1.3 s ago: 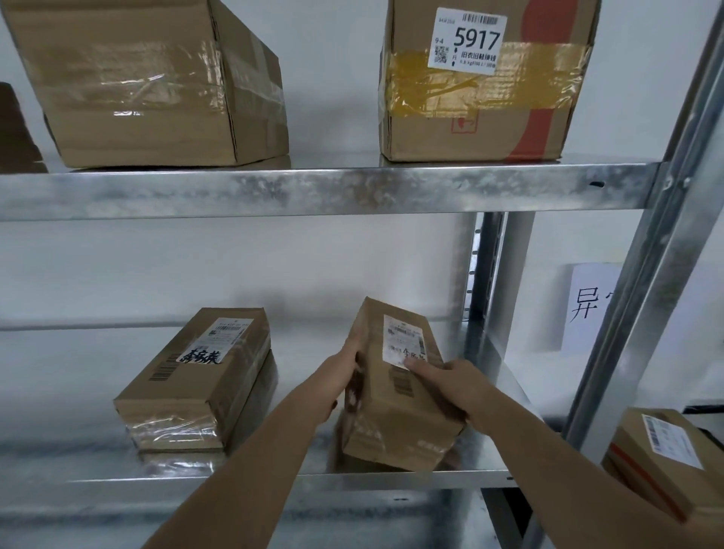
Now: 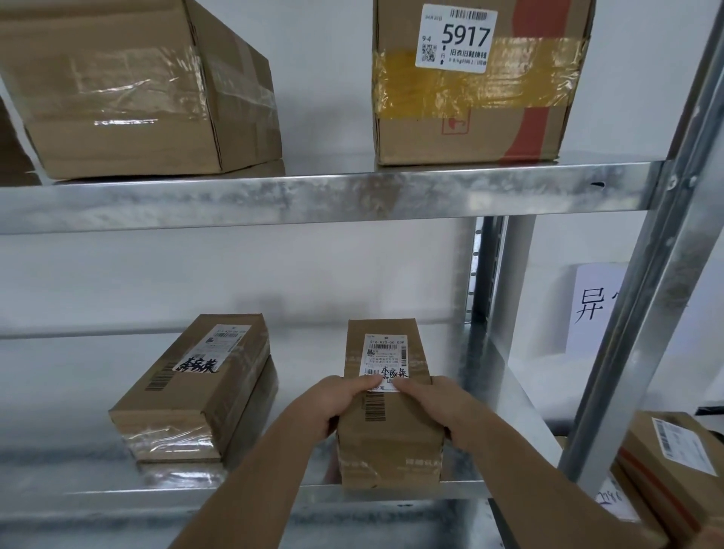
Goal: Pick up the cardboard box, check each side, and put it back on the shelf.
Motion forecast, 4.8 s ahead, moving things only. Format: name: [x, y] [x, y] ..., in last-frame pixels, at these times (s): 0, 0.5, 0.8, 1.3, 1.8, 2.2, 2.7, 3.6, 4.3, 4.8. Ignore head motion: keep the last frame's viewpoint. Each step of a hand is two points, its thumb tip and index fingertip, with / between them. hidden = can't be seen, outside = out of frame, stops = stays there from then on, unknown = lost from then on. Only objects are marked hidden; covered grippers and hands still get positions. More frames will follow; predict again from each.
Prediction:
small oblong cardboard box with white label: [389, 402] [390, 397] [402, 391] [388, 398] [384, 399] [384, 399] [374, 375] [381, 380] stops
left hand: [384, 381]/[380, 391] [355, 361]/[358, 374] [371, 338]/[377, 364] [381, 354]/[386, 366] [384, 362]/[379, 361] [381, 365]/[376, 363] [366, 323]/[371, 334] [357, 287]/[358, 313] [381, 301]/[377, 323] [380, 305]/[380, 321]
right hand: [390, 379]/[395, 389] [426, 348]/[410, 375] [411, 344]/[423, 348] [385, 359]/[388, 364] [382, 362]/[382, 367] [384, 364]/[381, 370] [388, 343]/[401, 338] [414, 273]/[414, 311] [377, 309]/[390, 335] [378, 312]/[390, 333]

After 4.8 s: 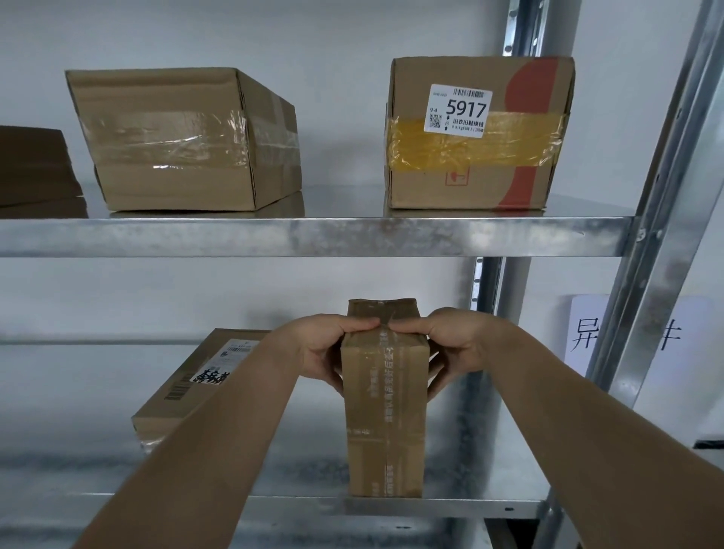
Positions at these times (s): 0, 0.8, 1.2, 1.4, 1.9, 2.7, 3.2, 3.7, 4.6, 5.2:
small oblong cardboard box with white label: [385, 398] [384, 396] [386, 393] [388, 370] [387, 359] [391, 383] [390, 383] [392, 383] [390, 365] [389, 407]
left hand: [386, 328]/[385, 343] [336, 376]/[362, 398] [352, 407]/[378, 428] [343, 369]/[357, 393] [355, 310]/[382, 333] [391, 311]/[381, 344] [386, 314]/[384, 333] [386, 313]/[385, 334] [407, 344]/[392, 311] [372, 368]/[352, 366]
right hand: [384, 334]/[395, 354] [431, 390]/[417, 403] [419, 419]/[401, 421] [426, 397]/[413, 397] [430, 338]/[406, 358] [396, 303]/[401, 341] [394, 311]/[402, 338] [395, 309]/[403, 340] [454, 319]/[410, 340] [420, 400]/[429, 397]

